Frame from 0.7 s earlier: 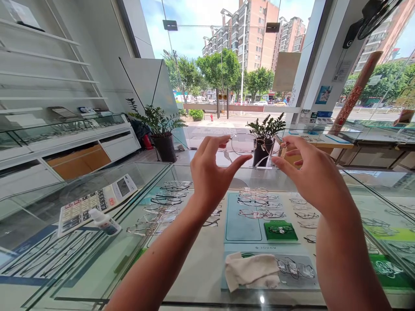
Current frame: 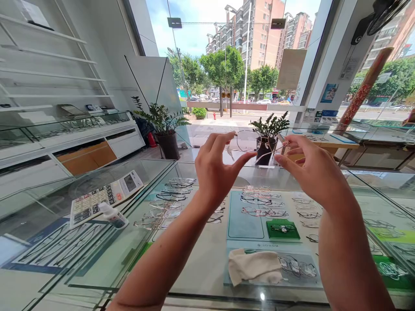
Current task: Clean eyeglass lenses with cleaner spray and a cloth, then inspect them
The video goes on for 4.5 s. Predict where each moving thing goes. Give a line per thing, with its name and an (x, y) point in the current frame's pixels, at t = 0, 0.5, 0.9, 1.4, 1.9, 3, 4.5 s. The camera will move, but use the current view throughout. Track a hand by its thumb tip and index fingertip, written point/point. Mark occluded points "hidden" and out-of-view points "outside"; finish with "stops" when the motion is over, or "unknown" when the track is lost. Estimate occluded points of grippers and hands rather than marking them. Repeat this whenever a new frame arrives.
left hand: (256, 153)/(238, 136) (248, 148)/(232, 134) (252, 151)/(232, 138) stops
right hand: (275, 155)/(283, 140) (277, 150)/(284, 131) (277, 150)/(284, 132) (278, 152)/(282, 133) (277, 151)/(284, 135) (278, 151)/(285, 133) (276, 151)/(282, 135)

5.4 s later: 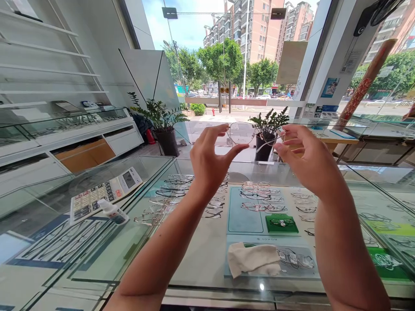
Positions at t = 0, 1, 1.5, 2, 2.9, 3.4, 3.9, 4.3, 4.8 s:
thin metal-framed eyeglasses: (256, 135) (253, 133) (255, 134) (253, 134) (255, 138) (257, 147) (263, 147) (259, 139) (258, 155)
left hand: (249, 145)/(231, 128) (240, 141)/(226, 126) (245, 144)/(228, 125) (242, 145)/(223, 123) (248, 152)/(234, 128) (259, 163)/(250, 134) (255, 153)/(243, 128) (264, 151)/(260, 150) (253, 157)/(250, 160)
right hand: (275, 144)/(280, 129) (281, 142)/(281, 126) (287, 130)/(281, 132) (287, 131)/(280, 132) (278, 140)/(274, 133) (270, 150)/(269, 151) (269, 149)/(267, 150) (261, 146)/(254, 146) (275, 161)/(274, 170)

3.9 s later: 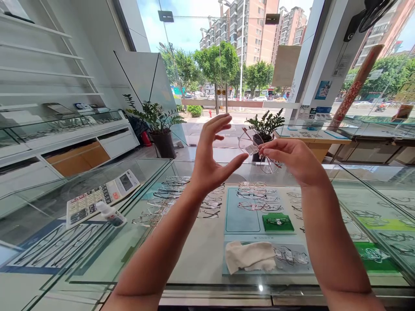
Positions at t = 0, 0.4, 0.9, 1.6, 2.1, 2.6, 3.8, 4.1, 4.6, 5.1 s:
thin metal-framed eyeglasses: (256, 149) (252, 142) (252, 156) (264, 188) (265, 190) (264, 189) (241, 182) (238, 179) (243, 181) (243, 180)
left hand: (248, 154)/(237, 131) (256, 153)/(253, 152) (247, 158)/(245, 161) (256, 208)/(258, 211) (252, 212)/(256, 215) (256, 204)/(257, 206) (239, 182)/(235, 185) (239, 182)/(235, 184) (242, 186)/(241, 187) (239, 183)/(237, 185)
right hand: (262, 151)/(260, 151) (254, 148)/(248, 148) (268, 162)/(267, 170) (288, 173)/(286, 181) (286, 174)/(285, 183) (286, 174)/(285, 181) (261, 182)/(261, 187) (243, 184)/(243, 186) (244, 189)/(244, 191) (264, 176)/(262, 176)

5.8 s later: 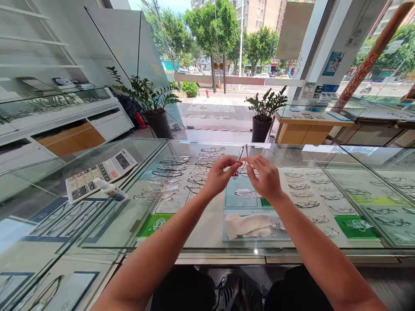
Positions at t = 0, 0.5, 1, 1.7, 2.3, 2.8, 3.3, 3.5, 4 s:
thin metal-framed eyeglasses: (244, 159) (230, 157) (235, 160) (254, 154) (260, 150) (260, 149) (242, 162) (240, 163) (237, 165)
small white spray bottle: (112, 190) (112, 190) (112, 190) (112, 190) (115, 186) (213, 158) (221, 164) (222, 166) (224, 168)
left hand: (242, 164)/(240, 167) (228, 153)/(226, 157) (236, 159)/(231, 163) (180, 170)/(174, 160) (136, 179)/(124, 183) (208, 138)/(217, 156) (221, 154)/(225, 171) (227, 157)/(225, 173) (229, 159)/(226, 174)
right hand: (249, 165)/(241, 160) (246, 165)/(247, 164) (238, 171)/(239, 159) (247, 165)/(245, 161) (253, 160)/(251, 156) (252, 158)/(250, 157) (241, 166)/(236, 170) (240, 167)/(235, 173) (237, 171)/(230, 178)

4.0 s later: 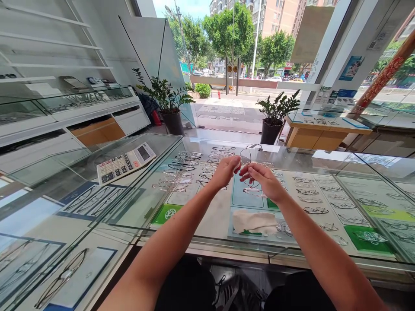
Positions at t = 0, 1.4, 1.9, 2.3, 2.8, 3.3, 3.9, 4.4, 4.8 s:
thin metal-framed eyeglasses: (248, 162) (259, 158) (259, 159) (260, 158) (270, 153) stops
small white spray bottle: (235, 164) hidden hidden (148, 160) (152, 162) stops
beige cleaning cloth: (255, 223) (255, 223) (255, 223) (255, 223) (255, 223) (267, 225) (261, 224) (263, 220) (263, 217)
right hand: (248, 167)/(241, 174) (262, 158)/(255, 160) (262, 158)/(255, 161) (263, 158)/(256, 161) (271, 152)/(264, 154) stops

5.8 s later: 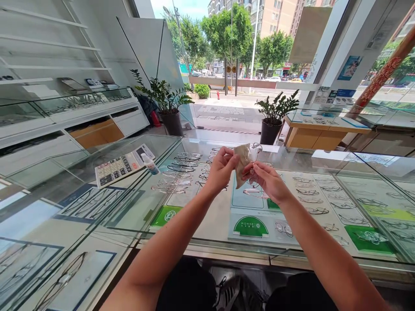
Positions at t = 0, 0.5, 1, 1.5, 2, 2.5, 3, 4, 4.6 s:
thin metal-framed eyeglasses: (252, 159) (248, 161) (249, 163) (246, 166) stops
beige cleaning cloth: (241, 162) (243, 163) (245, 162) (252, 158) (248, 160) (249, 164) (246, 163) (246, 167) (246, 167)
left hand: (241, 154)/(233, 159) (243, 157)/(244, 161) (248, 162)/(245, 163) (250, 165)/(247, 162) (252, 168)/(243, 165) (244, 157)/(241, 166) (251, 169)/(243, 162) (243, 158)/(241, 166) (243, 158)/(240, 164)
right hand: (254, 164)/(245, 171) (250, 167)/(242, 173) (249, 169)/(242, 176) (249, 170)/(242, 175) (249, 172)/(242, 177) (248, 173)/(242, 182) (250, 172)/(244, 181) (249, 172)/(245, 182) (246, 172)/(241, 182)

